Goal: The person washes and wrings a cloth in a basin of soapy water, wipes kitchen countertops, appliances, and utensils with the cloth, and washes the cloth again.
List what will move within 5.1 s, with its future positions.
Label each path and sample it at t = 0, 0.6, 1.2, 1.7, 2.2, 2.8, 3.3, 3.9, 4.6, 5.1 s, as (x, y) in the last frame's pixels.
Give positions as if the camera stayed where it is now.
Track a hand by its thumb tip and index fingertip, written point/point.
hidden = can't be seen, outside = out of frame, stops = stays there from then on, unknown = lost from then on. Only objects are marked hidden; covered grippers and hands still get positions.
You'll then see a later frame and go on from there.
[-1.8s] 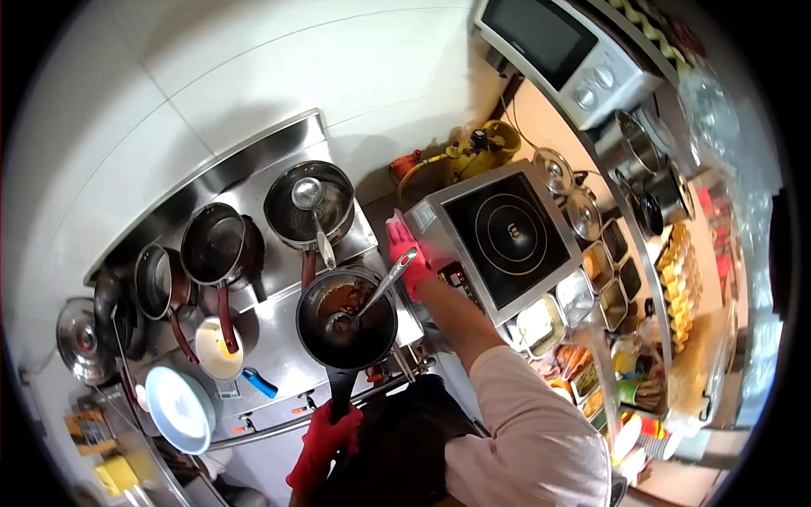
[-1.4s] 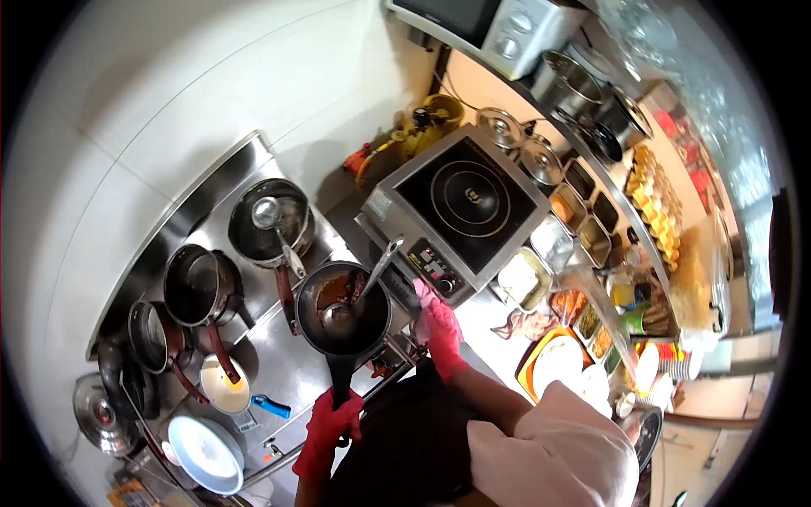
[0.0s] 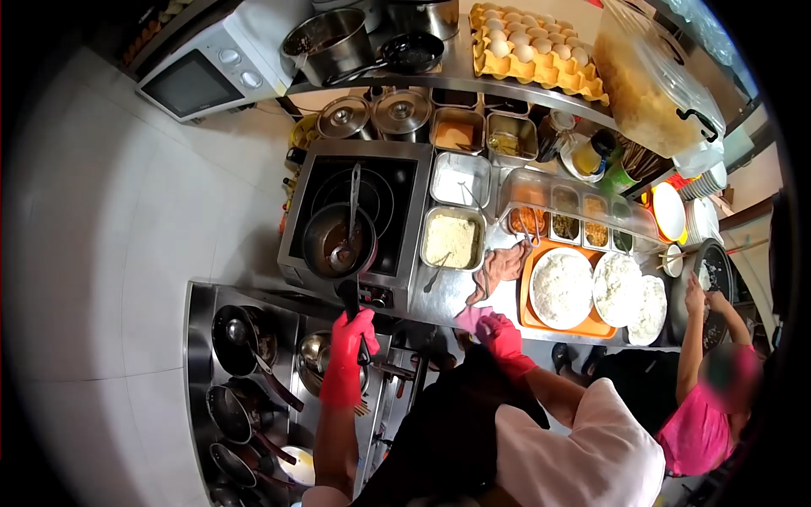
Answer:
black-handled saucepan with brown sauce and ladle: (340, 242) (354, 214) stops
pink cleaning cloth: (473, 318) (413, 351) (375, 405) (323, 437) (342, 471) (353, 469) (333, 495) (376, 461) (393, 403) (384, 446)
small silver digital scale: (344, 480) (344, 480) (344, 480) (344, 480) (344, 480) (344, 479) (335, 456) (419, 436) (418, 425) (428, 428)
left hand: (368, 312)/(367, 314) (386, 275)/(390, 278) (367, 403)/(359, 387) (348, 446)/(343, 438) (339, 480)/(320, 495) (341, 480)/(326, 497) (334, 495)/(335, 476) (374, 466)/(395, 446) (387, 476)/(413, 444) (381, 445)/(411, 411)
right hand: (482, 330)/(482, 321) (415, 349)/(410, 342) (362, 398)/(352, 394) (327, 418)/(327, 435) (326, 469)/(327, 454) (337, 463)/(343, 456) (362, 505)/(336, 496) (396, 462)/(383, 451) (420, 403)/(416, 405) (402, 461)/(394, 450)

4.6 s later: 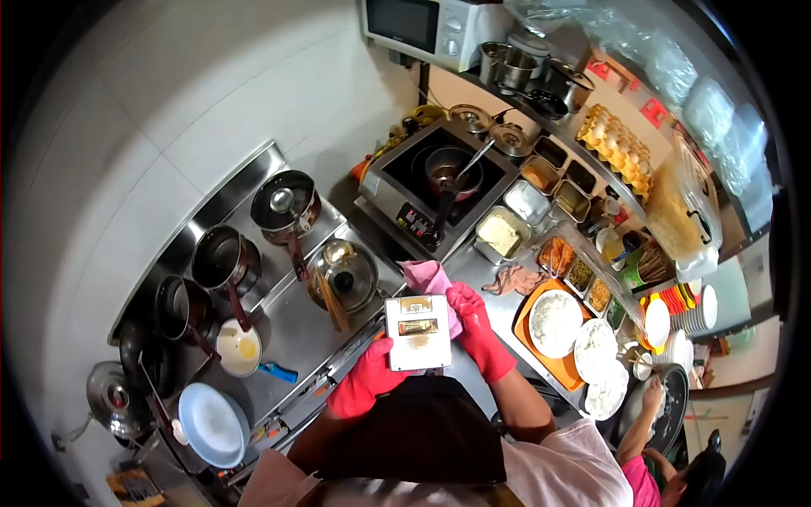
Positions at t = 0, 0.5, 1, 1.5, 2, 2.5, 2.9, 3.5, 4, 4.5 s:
pink cleaning cloth: (428, 281) (423, 287) (410, 285) (434, 296) (415, 318) (404, 324) (419, 330) (419, 338) (453, 370) (435, 291)
small silver digital scale: (417, 332) (421, 343) (413, 342) (411, 327) (414, 312) (415, 301) (402, 306) (419, 326) (413, 309) (412, 312)
left hand: (392, 334)/(426, 322) (408, 297)/(440, 294) (401, 310)/(433, 309) (393, 288)/(428, 284) (393, 288)/(415, 283) (397, 277)/(417, 266) (381, 273)/(404, 269) (414, 284)/(434, 290) (396, 270)/(421, 282) (409, 291)/(437, 284)
right hand: (450, 292)/(444, 293) (425, 314)/(429, 295) (423, 298)/(420, 287) (423, 316)/(426, 304) (411, 345)/(408, 336) (389, 342)/(386, 335) (417, 331)/(412, 325) (414, 310)/(411, 299) (448, 343)/(440, 337) (424, 298)/(426, 287)

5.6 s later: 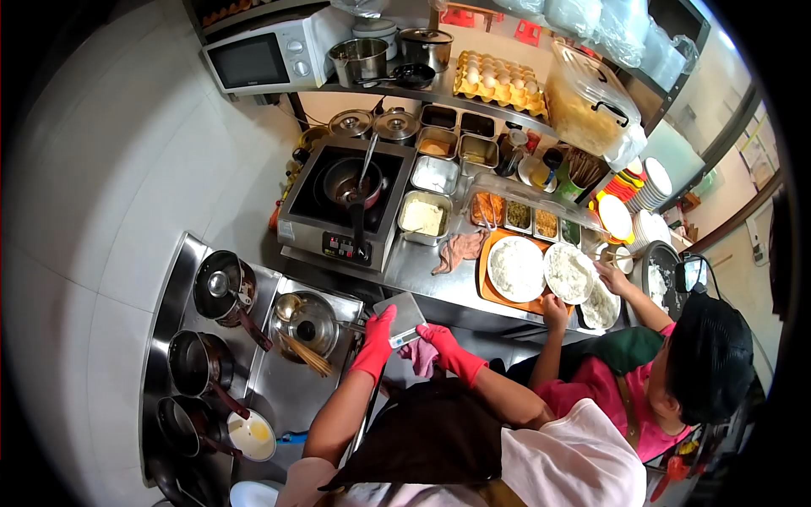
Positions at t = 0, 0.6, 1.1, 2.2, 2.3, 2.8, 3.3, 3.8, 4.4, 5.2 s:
pink cleaning cloth: (419, 356) (413, 298) (416, 316) (321, 404) (317, 411) (324, 418) (316, 375) (346, 315) (347, 357) (383, 341)
small silver digital scale: (400, 319) (414, 262) stops
blue long-neck gas lighter: (293, 437) (293, 437) (293, 437) (281, 446) (282, 446) (322, 469) (327, 415) (345, 391) (328, 341) (386, 371)
left hand: (391, 307)/(393, 307) (370, 384)/(364, 377) (358, 406)/(353, 398) (294, 436)/(286, 449) (292, 437)/(283, 449) (333, 465)/(336, 461) (342, 427)/(342, 421) (335, 398)/(366, 389) (322, 358)/(351, 346) (354, 332)/(367, 322)
right hand: (419, 326)/(410, 334) (424, 274)/(414, 281) (415, 298)/(408, 311) (314, 408)/(315, 399) (312, 411)/(311, 402) (322, 417)/(316, 410) (314, 376)/(313, 370) (355, 315)/(340, 302) (361, 385)/(355, 376) (388, 368)/(381, 355)

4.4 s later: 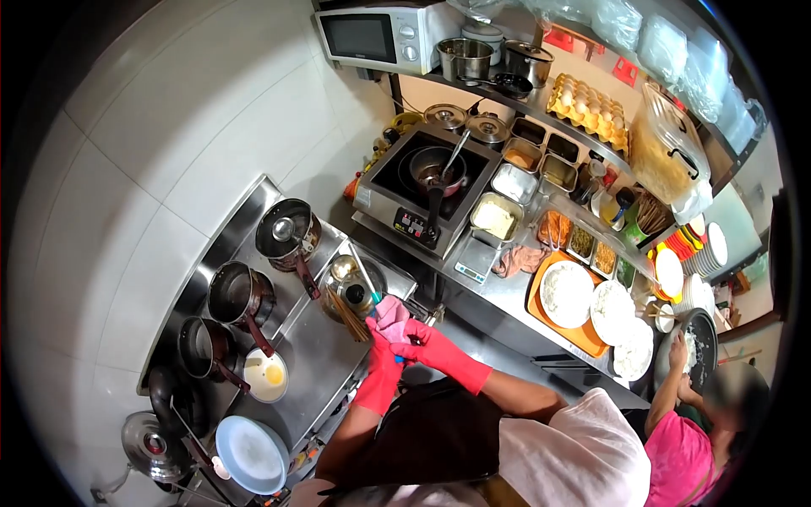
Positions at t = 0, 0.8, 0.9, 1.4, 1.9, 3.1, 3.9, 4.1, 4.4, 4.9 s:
pink cleaning cloth: (392, 319) (430, 315) (427, 310) (433, 319) (488, 333) (510, 280) (455, 329) (424, 337) (371, 372) (266, 458)
blue long-neck gas lighter: (378, 302) (422, 345) (429, 353) (409, 305) (478, 306) (496, 274) stops
left hand: (367, 316)/(397, 314) (406, 298)/(420, 294) (408, 292)/(423, 289) (396, 281)/(400, 273) (469, 302)/(463, 296) (438, 340)/(439, 334) (438, 336)/(443, 335) (412, 339)/(409, 329) (356, 380)/(352, 369) (246, 464)/(259, 459)
right hand: (396, 349)/(393, 339) (426, 341)/(423, 328) (423, 335)/(421, 320) (427, 350)/(427, 339) (480, 346)/(483, 339) (502, 282)/(503, 280) (465, 325)/(456, 319) (443, 332)/(432, 327) (395, 353)/(386, 352) (267, 450)/(265, 439)

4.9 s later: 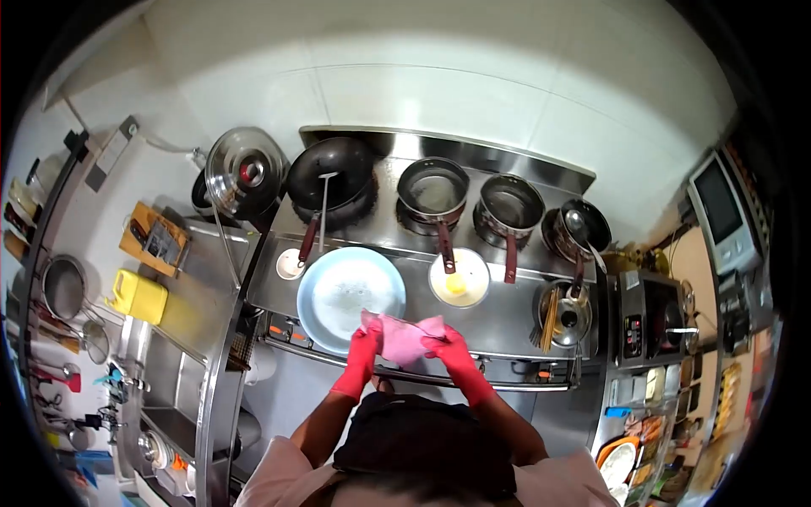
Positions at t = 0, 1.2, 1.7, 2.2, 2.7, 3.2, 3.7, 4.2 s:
pink cleaning cloth: (403, 337) (364, 325) (346, 301) (358, 317) (354, 311) (337, 289) (345, 291) hidden
left hand: (376, 318)/(383, 325) (342, 308)/(340, 308) (346, 298)/(358, 297) (333, 312)/(339, 313) (337, 296)/(357, 294) (343, 289)/(357, 290) (349, 310)/(354, 312) (356, 313)/(355, 314)
right hand: (425, 338)/(427, 326) (366, 298)/(370, 295) (335, 295)/(343, 313) (366, 298)/(372, 300) (349, 306)/(345, 306) (342, 284)/(335, 279) (347, 299)/(337, 288) (358, 303)/(362, 299)

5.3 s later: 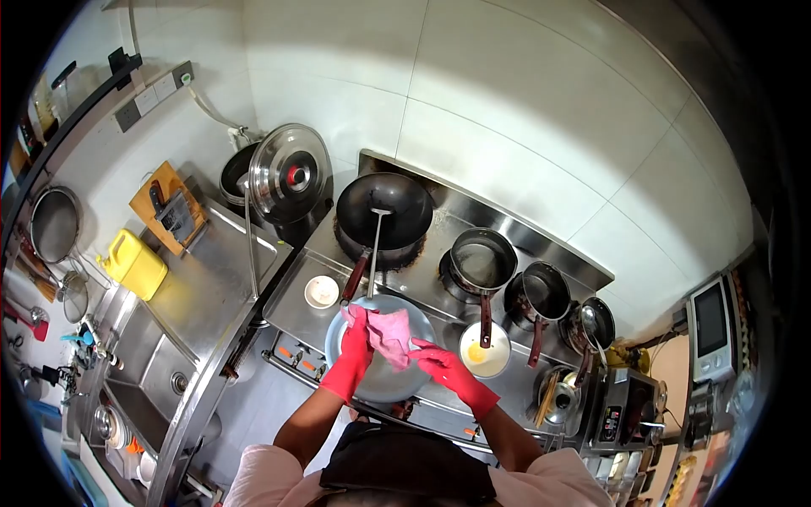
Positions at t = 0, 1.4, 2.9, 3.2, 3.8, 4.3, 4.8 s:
pink cleaning cloth: (389, 333) (473, 354) (611, 433) (606, 415) (620, 408) (646, 455) (633, 468)
left hand: (359, 308)/(372, 310) (471, 336)/(478, 316) (616, 436)/(618, 424) (612, 414)/(613, 408) (624, 376)/(636, 371) (627, 428)/(629, 421) (625, 460)/(624, 454)
right hand: (420, 362)/(413, 347) (487, 353)/(474, 330) (597, 447)/(615, 427) (613, 427)/(618, 417) (605, 453)/(605, 449) (656, 463)/(654, 454) (657, 466)/(657, 463)

